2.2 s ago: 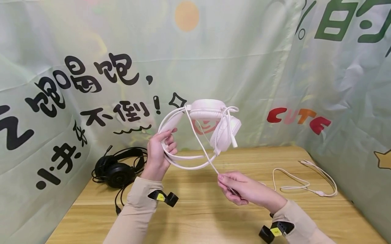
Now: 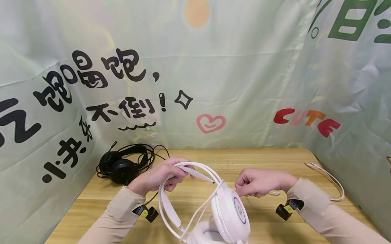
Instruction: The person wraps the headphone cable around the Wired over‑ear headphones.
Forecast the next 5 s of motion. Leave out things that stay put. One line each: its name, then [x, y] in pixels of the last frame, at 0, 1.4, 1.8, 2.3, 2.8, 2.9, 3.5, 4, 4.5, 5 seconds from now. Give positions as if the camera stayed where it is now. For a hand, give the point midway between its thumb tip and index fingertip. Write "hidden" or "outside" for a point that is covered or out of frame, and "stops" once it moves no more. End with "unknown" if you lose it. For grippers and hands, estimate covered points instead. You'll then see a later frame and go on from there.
white wired over-ear headphones: [211, 209] [200, 217] [196, 217] [196, 207] [207, 189] [209, 185] [216, 156] [226, 143] [230, 141] [231, 140]
left hand: [194, 176] [193, 188] [191, 188] [189, 178] [192, 163] [193, 160] [202, 142] [200, 135] stops
right hand: [248, 196] [259, 184] [266, 173] [267, 158] [250, 159] [246, 161] [227, 170] [223, 179] [226, 181] [231, 184]

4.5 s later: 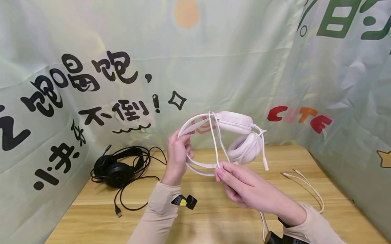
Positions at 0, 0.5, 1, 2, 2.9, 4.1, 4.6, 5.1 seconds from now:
white wired over-ear headphones: [224, 140] [225, 140] [224, 141] [216, 152] [204, 163] [202, 189] [214, 202] [223, 200]
left hand: [195, 133] [196, 134] [194, 138] [189, 152] [175, 160] [170, 167] [185, 175] [196, 174]
right hand: [221, 180] [225, 184] [234, 191] [246, 210] [263, 216] [283, 191] [267, 169] [249, 148]

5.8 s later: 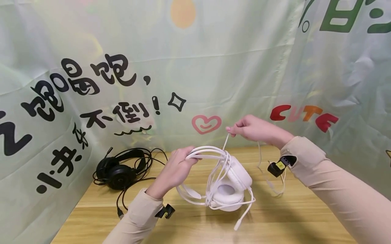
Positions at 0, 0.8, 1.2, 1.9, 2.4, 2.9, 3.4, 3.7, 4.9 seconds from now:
white wired over-ear headphones: [220, 180] [216, 164] [215, 162] [211, 159] [208, 152] [206, 147] [208, 139] [209, 133] [206, 124]
left hand: [201, 161] [198, 147] [196, 145] [193, 142] [187, 138] [186, 132] [186, 125] [185, 123] [180, 122]
right hand: [233, 135] [225, 134] [225, 136] [228, 138] [230, 142] [233, 145] [228, 150] [224, 157] [216, 179]

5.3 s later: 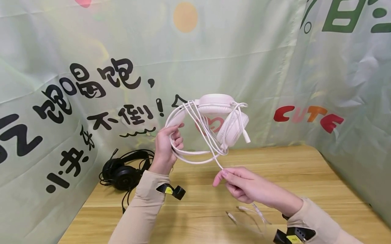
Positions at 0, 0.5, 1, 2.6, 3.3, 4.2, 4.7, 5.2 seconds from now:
white wired over-ear headphones: [210, 125] [211, 128] [212, 134] [221, 186] [222, 199] [220, 208] stops
left hand: [183, 125] [184, 128] [185, 133] [194, 160] [198, 167] [201, 177] [205, 177] [208, 176]
right hand: [222, 182] [225, 186] [229, 194] unknown

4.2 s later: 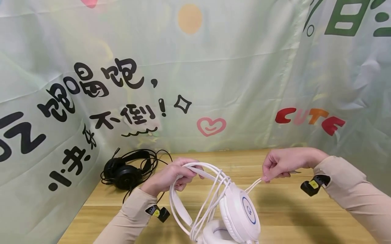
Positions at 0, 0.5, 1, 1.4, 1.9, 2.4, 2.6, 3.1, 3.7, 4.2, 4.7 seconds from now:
white wired over-ear headphones: [221, 209] [219, 211] [221, 209] [222, 206] [223, 204] [222, 203] [222, 202] [223, 202] [223, 202] [221, 199] [220, 198]
left hand: [202, 177] [206, 178] [209, 176] [211, 174] [212, 173] [212, 171] [212, 171] [212, 171] [212, 171] [209, 170] [208, 169]
right hand: [271, 183] [265, 167] [254, 161] [247, 166] [232, 176] [230, 174] [232, 175] [233, 175] [226, 172] [222, 169] [226, 167]

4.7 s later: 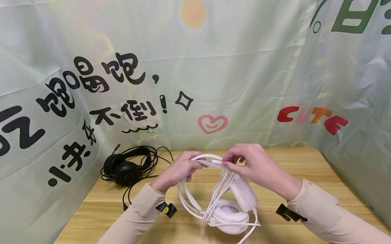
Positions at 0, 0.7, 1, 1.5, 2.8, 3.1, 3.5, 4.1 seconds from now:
white wired over-ear headphones: [221, 196] [222, 193] [220, 191] [218, 188] [223, 190] [223, 189] [225, 189] [232, 187]
left hand: [209, 167] [209, 167] [206, 165] [202, 164] [209, 162] [208, 161] [207, 160] [211, 157]
right hand: [227, 165] [229, 162] [227, 163] [231, 164] [226, 164] [225, 162] [227, 156] [236, 161]

